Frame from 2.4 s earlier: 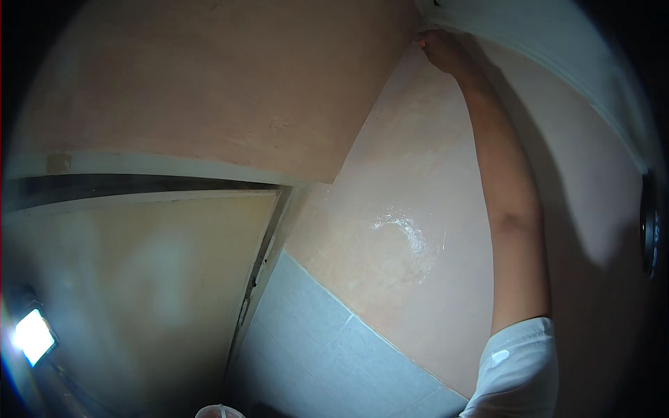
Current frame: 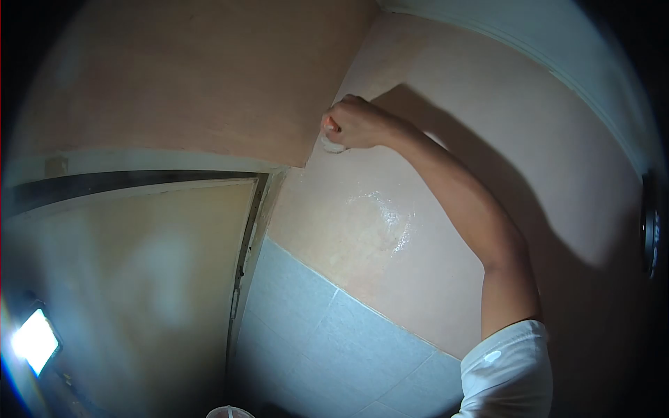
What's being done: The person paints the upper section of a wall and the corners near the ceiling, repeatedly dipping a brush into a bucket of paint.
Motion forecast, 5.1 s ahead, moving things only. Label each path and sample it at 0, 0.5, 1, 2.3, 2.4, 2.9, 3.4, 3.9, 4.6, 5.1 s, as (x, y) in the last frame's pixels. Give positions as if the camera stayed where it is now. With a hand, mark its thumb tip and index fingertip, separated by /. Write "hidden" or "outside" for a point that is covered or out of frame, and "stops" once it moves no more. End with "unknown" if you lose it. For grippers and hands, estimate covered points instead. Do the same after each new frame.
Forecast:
paintbrush with orange-tipped handle: (331, 134) (393, 30) (359, 119) (421, 23) (409, 45) (404, 80) (382, 116) (406, 101) (440, 81) (376, 181)
small plastic paint bucket: (230, 414) outside outside outside outside outside outside outside outside outside
right hand: (339, 117)/(343, 115) (392, 31)/(395, 34) (361, 104)/(369, 105) (419, 24)/(417, 25) (410, 46)/(411, 49) (409, 62)/(410, 61) (389, 112)/(389, 114) (439, 49)/(445, 54) (444, 70)/(447, 76) (385, 175)/(385, 176)

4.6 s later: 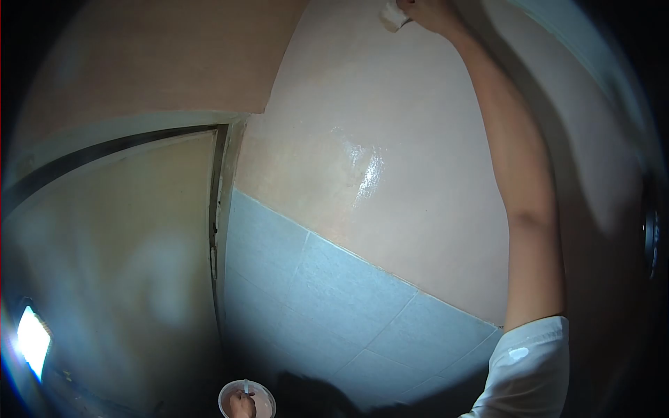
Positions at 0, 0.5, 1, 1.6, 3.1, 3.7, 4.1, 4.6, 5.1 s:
paintbrush with orange-tipped handle: (397, 13) (331, 113) (347, 60) hidden hidden (282, 385) (251, 399) (267, 394) (281, 382)
right hand: (401, 2)/(405, 8) (339, 106)/(341, 107) (351, 54)/(350, 51) (360, 5)/(363, 8) (363, 46)/(357, 50) (293, 381)/(287, 378) (245, 398)/(240, 390) (271, 390)/(270, 387) (297, 368)/(291, 369)

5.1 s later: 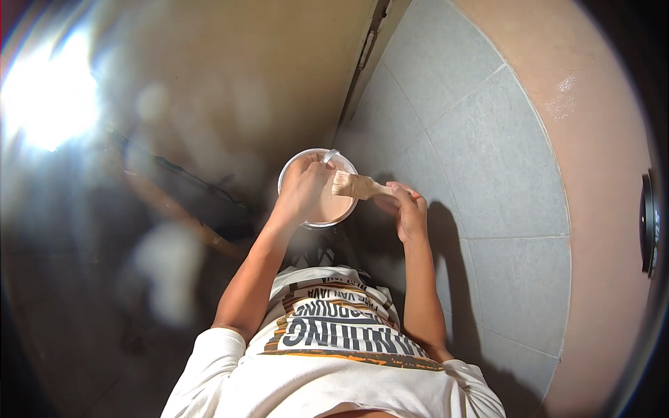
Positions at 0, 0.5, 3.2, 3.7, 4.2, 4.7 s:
paintbrush with orange-tipped handle: (366, 188) (503, 38) hidden hidden hidden hidden
small plastic paint bucket: (319, 188) (312, 187) hidden hidden hidden (335, 170)
left hand: (323, 162)/(334, 169) (308, 168)/(319, 173) unknown
right hand: (394, 186)/(388, 184) (539, 63)/(530, 54) unknown

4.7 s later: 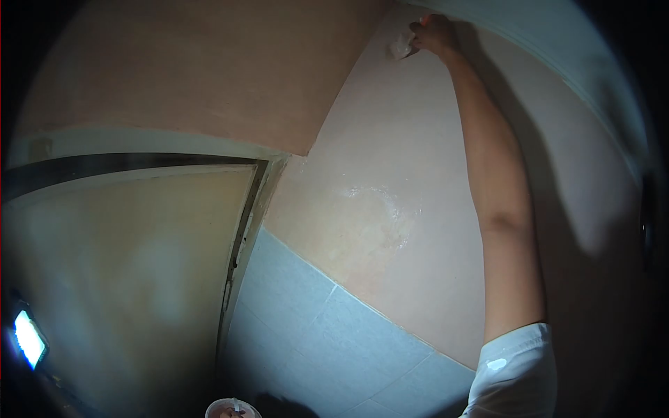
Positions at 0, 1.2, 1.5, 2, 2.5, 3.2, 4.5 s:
paintbrush with orange-tipped handle: (407, 41) (340, 160) (389, 64) (364, 100) (315, 193) (363, 193) (486, 57)
small plastic paint bucket: (233, 411) outside outside outside outside outside (253, 417)
left hand: (228, 407)/(240, 413) outside outside outside outside outside outside
right hand: (414, 21)/(420, 22) (342, 148)/(347, 149) (387, 71)/(394, 76) (358, 94)/(366, 93) (323, 191)/(329, 192) (375, 191)/(374, 190) (487, 55)/(490, 59)

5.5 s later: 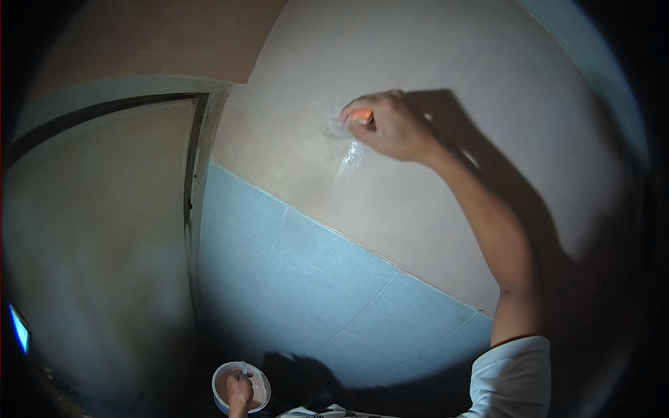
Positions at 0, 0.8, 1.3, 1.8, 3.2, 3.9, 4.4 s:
paintbrush with orange-tipped handle: (348, 123) (401, 119) (342, 308) (305, 331) (266, 375) (286, 346) (267, 179)
small plastic paint bucket: (241, 389) (237, 391) (243, 388) (255, 383) (246, 392) (247, 385) (234, 392)
left hand: (242, 376)/(250, 377) (229, 379)/(239, 380) (230, 379)/(238, 379) (236, 377)/(243, 378) (240, 376)/(248, 377) (234, 376)/(242, 376) (229, 383)/(238, 382)
right hand: (352, 120)/(347, 120) (419, 118)/(413, 120) (360, 318)/(356, 308) (330, 325)/(321, 326) (281, 362)/(274, 363) (310, 345)/(304, 343) (277, 188)/(276, 179)

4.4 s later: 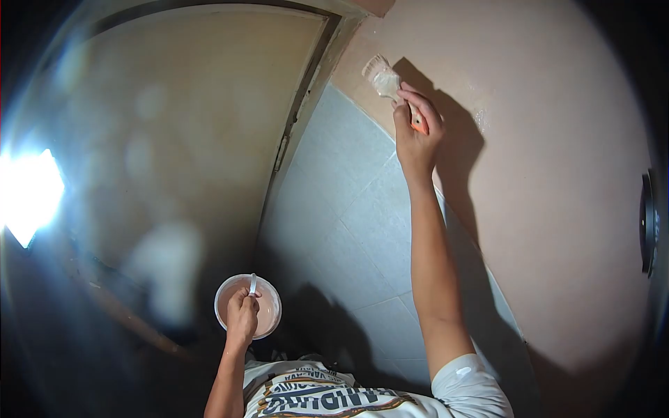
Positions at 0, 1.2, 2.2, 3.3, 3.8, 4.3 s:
paintbrush with orange-tipped handle: (392, 90) (375, 39) (446, 66) (379, 62) (503, 191) (510, 192)
right hand: (400, 103)/(402, 93) (375, 40)/(378, 39) (445, 69)/(450, 64) (377, 64)/(381, 65) (503, 202)/(511, 196) (510, 203)/(515, 193)

